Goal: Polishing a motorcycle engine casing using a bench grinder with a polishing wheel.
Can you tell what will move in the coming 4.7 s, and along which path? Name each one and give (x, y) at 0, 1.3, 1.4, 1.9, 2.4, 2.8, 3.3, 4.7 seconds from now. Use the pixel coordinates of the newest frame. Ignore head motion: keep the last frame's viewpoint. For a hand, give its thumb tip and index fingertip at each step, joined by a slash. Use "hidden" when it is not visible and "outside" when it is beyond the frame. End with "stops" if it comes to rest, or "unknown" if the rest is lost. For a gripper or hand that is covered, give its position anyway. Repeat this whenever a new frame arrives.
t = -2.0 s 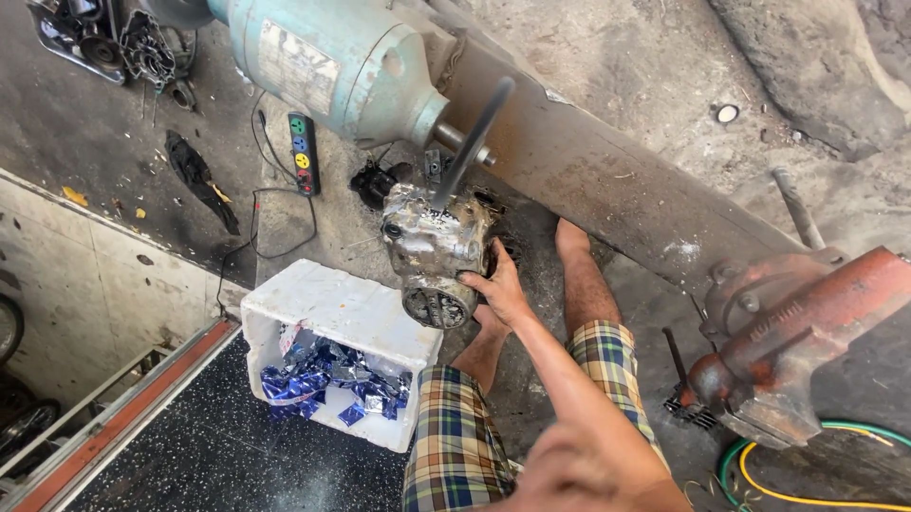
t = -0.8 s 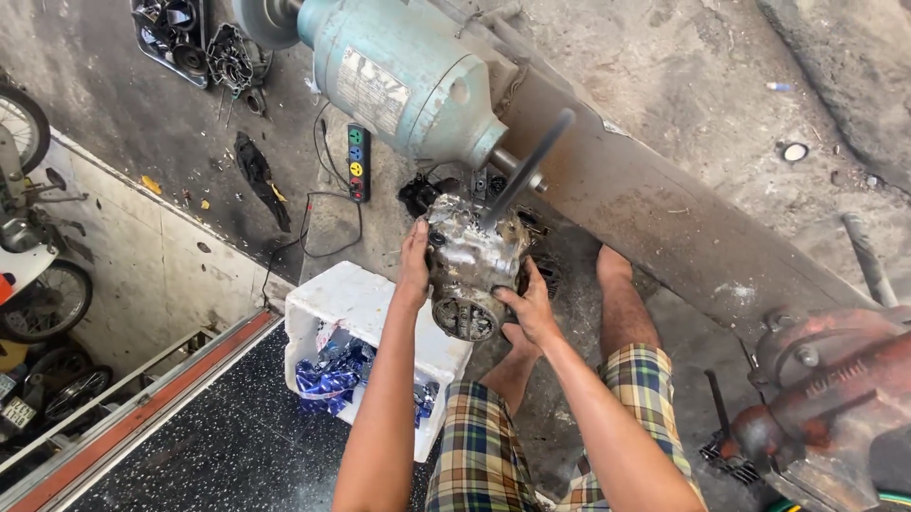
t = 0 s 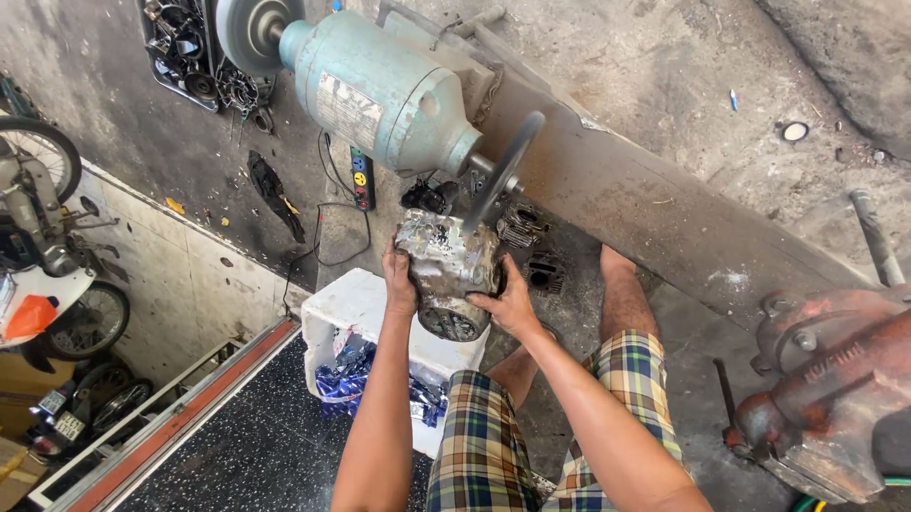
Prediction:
silver motorcycle engine casing: (447, 270) (468, 268) (466, 268) (458, 271) (465, 270) (459, 268) (448, 275) (444, 267)
left hand: (401, 249)/(401, 230) (436, 235)/(424, 220) (435, 231)/(424, 218) (411, 228)/(411, 229) (420, 233)/(415, 224) (408, 224)/(414, 220) (385, 250)/(410, 244) (383, 238)/(403, 230)
right hand: (465, 303)/(493, 259) (475, 299)/(497, 270) (476, 298)/(497, 271) (468, 287)/(485, 267) (470, 296)/(500, 258) (473, 273)/(500, 249) (461, 291)/(491, 261) (468, 279)/(470, 251)

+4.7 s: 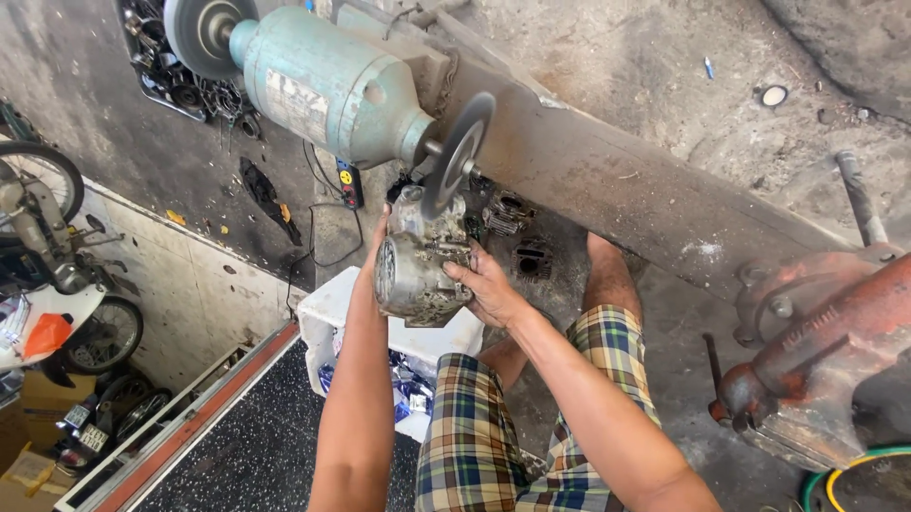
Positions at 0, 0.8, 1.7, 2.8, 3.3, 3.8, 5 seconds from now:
silver motorcycle engine casing: (424, 259) (421, 260) (401, 240) (434, 266) (435, 262) (439, 256) (421, 243)
left hand: (362, 235)/(385, 225) (346, 213)/(376, 207) (326, 216)/(353, 210) (356, 258)/(379, 242) (370, 230)/(391, 240) (368, 217)/(376, 222) (349, 223)/(357, 234)
right hand: (446, 269)/(448, 241) (444, 259)/(447, 239) (447, 244)/(454, 233) (476, 288)/(508, 238) (489, 256)/(501, 235) (482, 299)/(512, 245) (454, 290)/(481, 232)

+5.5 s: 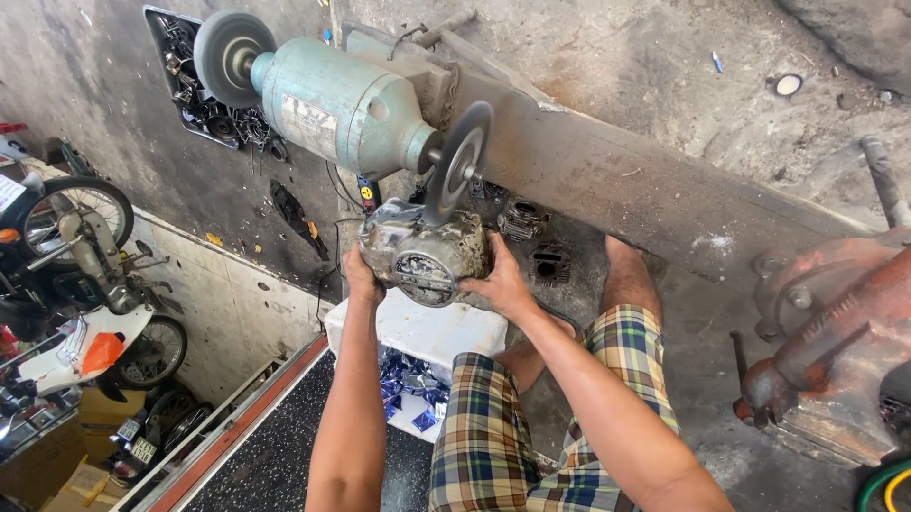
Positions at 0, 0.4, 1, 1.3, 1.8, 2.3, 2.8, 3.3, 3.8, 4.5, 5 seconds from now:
silver motorcycle engine casing: (424, 252) (418, 253) (430, 251) (436, 247) (461, 258) (439, 251) (430, 270) (457, 293) (463, 297) (467, 263) (445, 267)
left hand: (365, 236)/(375, 244) (357, 246)/(369, 248) (374, 232)/(371, 237) (374, 219)/(376, 230) (396, 225)/(401, 235) (376, 227)/(381, 241) (362, 272)/(373, 263) (425, 266)/(425, 253) (438, 245)/(435, 267) (435, 213)/(429, 226) (404, 226)/(401, 237)
right hand: (443, 290)/(470, 238) (432, 283)/(456, 238) (449, 298)/(478, 249) (457, 293)/(484, 248) (484, 301)/(513, 254) (470, 276)/(493, 235) (466, 273)/(486, 247) (483, 269)/(488, 263) (472, 273)/(488, 270) (487, 296)/(497, 261) (466, 287)/(476, 254)

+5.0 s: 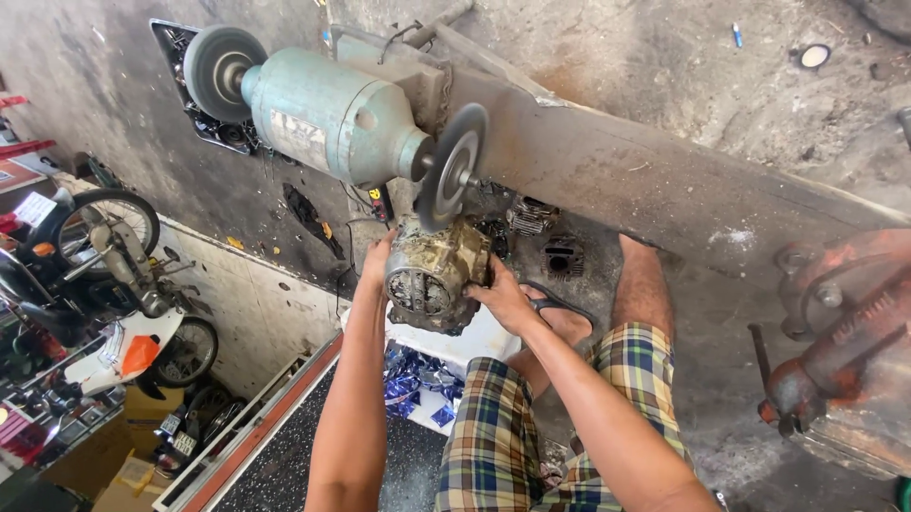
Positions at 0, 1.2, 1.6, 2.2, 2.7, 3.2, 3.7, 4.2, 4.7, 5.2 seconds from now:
silver motorcycle engine casing: (437, 272) (437, 264) (428, 270) (445, 269) (446, 267) (439, 270) (437, 276) (427, 273) (417, 275) (443, 277)
left hand: (393, 232)/(394, 242) (406, 219)/(403, 232) (412, 234)/(406, 242) (414, 220)/(406, 233) (408, 231)/(405, 239) (405, 232)/(402, 239) (392, 256)/(397, 261) (372, 258)/(388, 264) (365, 259)/(389, 264) (384, 220)/(418, 233)
right hand: (456, 293)/(466, 257) (451, 288)/(461, 261) (447, 277)/(459, 260) (469, 285)/(469, 260) (457, 289)/(471, 253) (446, 285)/(473, 247) (438, 280)/(465, 256) (426, 281)/(458, 250) (416, 280)/(447, 257) (442, 278)/(465, 265)

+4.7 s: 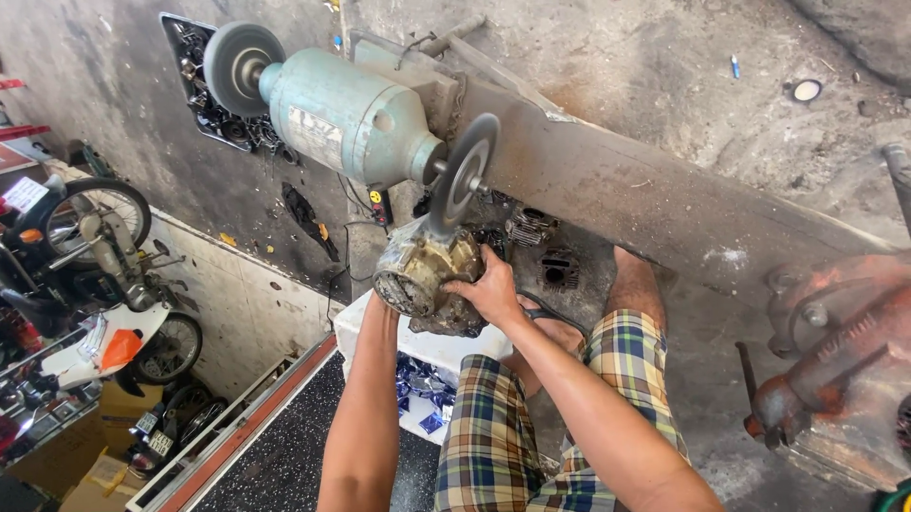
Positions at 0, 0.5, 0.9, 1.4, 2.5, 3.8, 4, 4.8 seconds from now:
silver motorcycle engine casing: (430, 276) (458, 279) (446, 275) (441, 291) (451, 287) (438, 303) (450, 306) (440, 275)
left hand: (378, 257)/(400, 264) (403, 220)/(433, 234) (399, 210)/(437, 226) (400, 221)/(427, 240) (409, 226)/(426, 240) (351, 321)/(381, 290) (384, 281)/(398, 249) (387, 256)/(385, 233)
right hand: (433, 280)/(464, 259) (459, 280)/(480, 268) (469, 253)/(472, 265) (461, 290)/(463, 290) (496, 280)/(491, 276) (480, 287)/(491, 286) (487, 285)/(497, 287) (491, 259)/(523, 251)

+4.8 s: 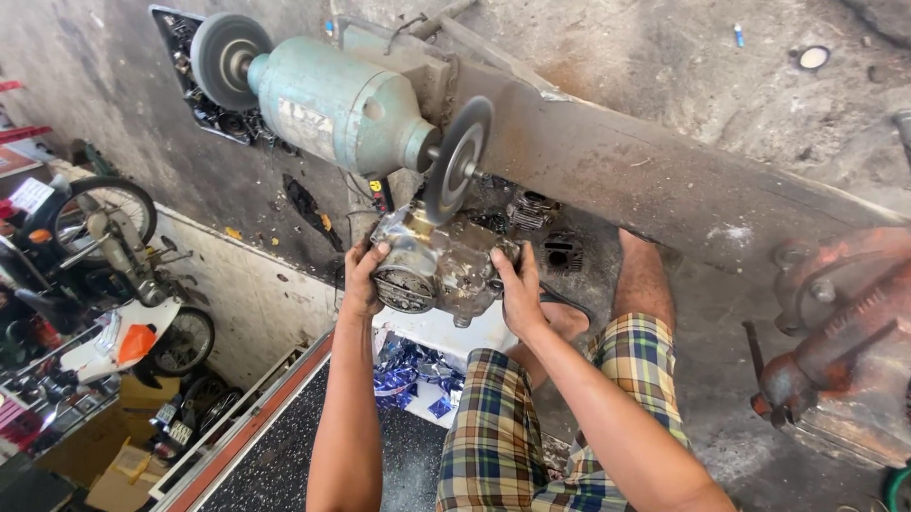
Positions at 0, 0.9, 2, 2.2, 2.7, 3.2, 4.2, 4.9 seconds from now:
silver motorcycle engine casing: (440, 265) (432, 255) (431, 258) (437, 251) (436, 241) (479, 246) (453, 270) (438, 271)
left hand: (386, 247)/(383, 225) (374, 242)/(378, 229) (362, 255)/(377, 244) (370, 245)/(374, 232) (368, 234)/(375, 227) (418, 221)/(424, 216) (383, 251)/(384, 258) (383, 282)/(399, 285)
right hand: (490, 246)/(524, 238) (477, 232)/(516, 221) (449, 255)/(489, 216) (465, 258)/(500, 221) (460, 243)/(489, 213) (509, 242)/(549, 222) (507, 234)/(499, 232) (476, 228)/(482, 225)

